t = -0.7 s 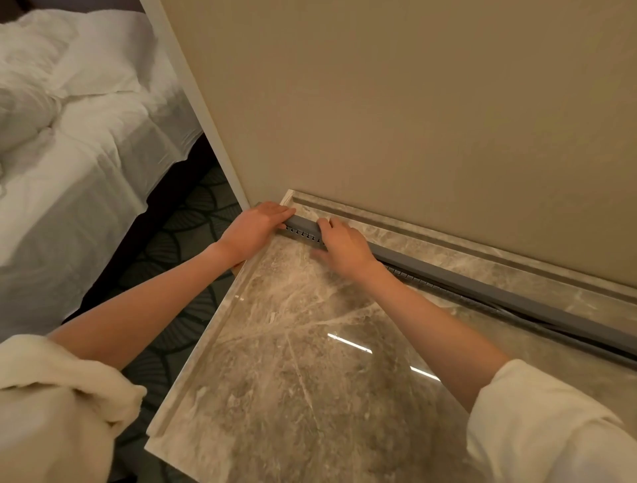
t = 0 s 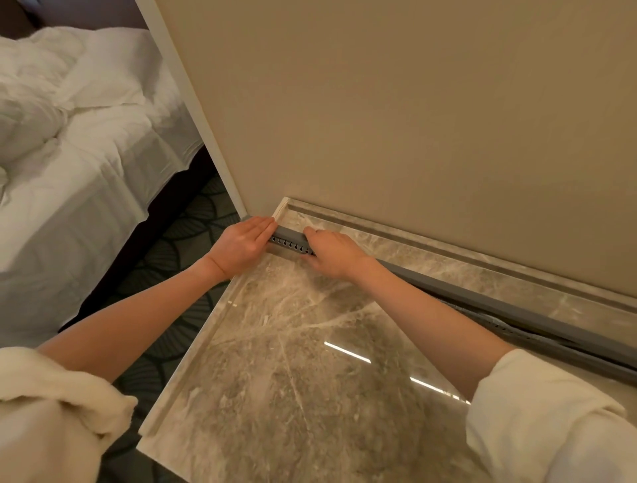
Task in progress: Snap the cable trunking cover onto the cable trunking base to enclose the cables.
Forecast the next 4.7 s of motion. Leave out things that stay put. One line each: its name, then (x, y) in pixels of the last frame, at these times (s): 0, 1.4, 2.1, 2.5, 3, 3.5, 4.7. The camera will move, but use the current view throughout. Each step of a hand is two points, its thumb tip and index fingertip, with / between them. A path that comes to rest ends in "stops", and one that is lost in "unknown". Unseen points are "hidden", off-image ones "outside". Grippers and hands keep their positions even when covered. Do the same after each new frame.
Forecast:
grey slotted cable trunking with cover: (463, 301) (448, 300) (482, 300) (500, 294) (534, 305) (527, 303) (579, 287)
left hand: (267, 235)/(269, 222) (280, 217)/(263, 236) (283, 205)/(277, 216) (332, 230)/(323, 224) (385, 258)/(385, 241) (494, 300)/(491, 277) (512, 287)/(531, 264)
right hand: (303, 253)/(308, 239) (301, 225)/(302, 238) (385, 239)/(394, 263) (385, 253)/(410, 258) (458, 283)/(468, 268) outside outside

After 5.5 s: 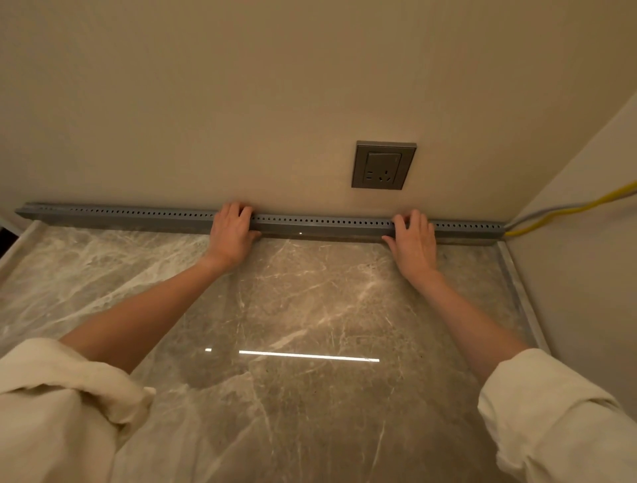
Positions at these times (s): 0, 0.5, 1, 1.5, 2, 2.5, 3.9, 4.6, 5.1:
grey slotted cable trunking with cover: (277, 223) (268, 227) (257, 252) (249, 251) (260, 251) (259, 248) (259, 230) (267, 225) (264, 225)
yellow and grey cable pair: (567, 210) (567, 210) (567, 210) (623, 245) (618, 237) (620, 231) (565, 206) stops
left hand: (257, 235)/(249, 216) (254, 231)/(247, 214) (226, 252)/(221, 230) (314, 271)/(317, 249) (340, 266)/(345, 253) (329, 263)/(335, 248) (281, 222)/(245, 216) (231, 215)/(234, 227) (235, 215)/(234, 224)
right hand: (388, 240)/(399, 227) (387, 240)/(396, 226) (359, 252)/(372, 240) (484, 286)/(510, 285) (506, 266)/(530, 280) (515, 256)/(507, 264) (428, 230)/(432, 236) (433, 226)/(431, 230) (410, 224)/(409, 236)

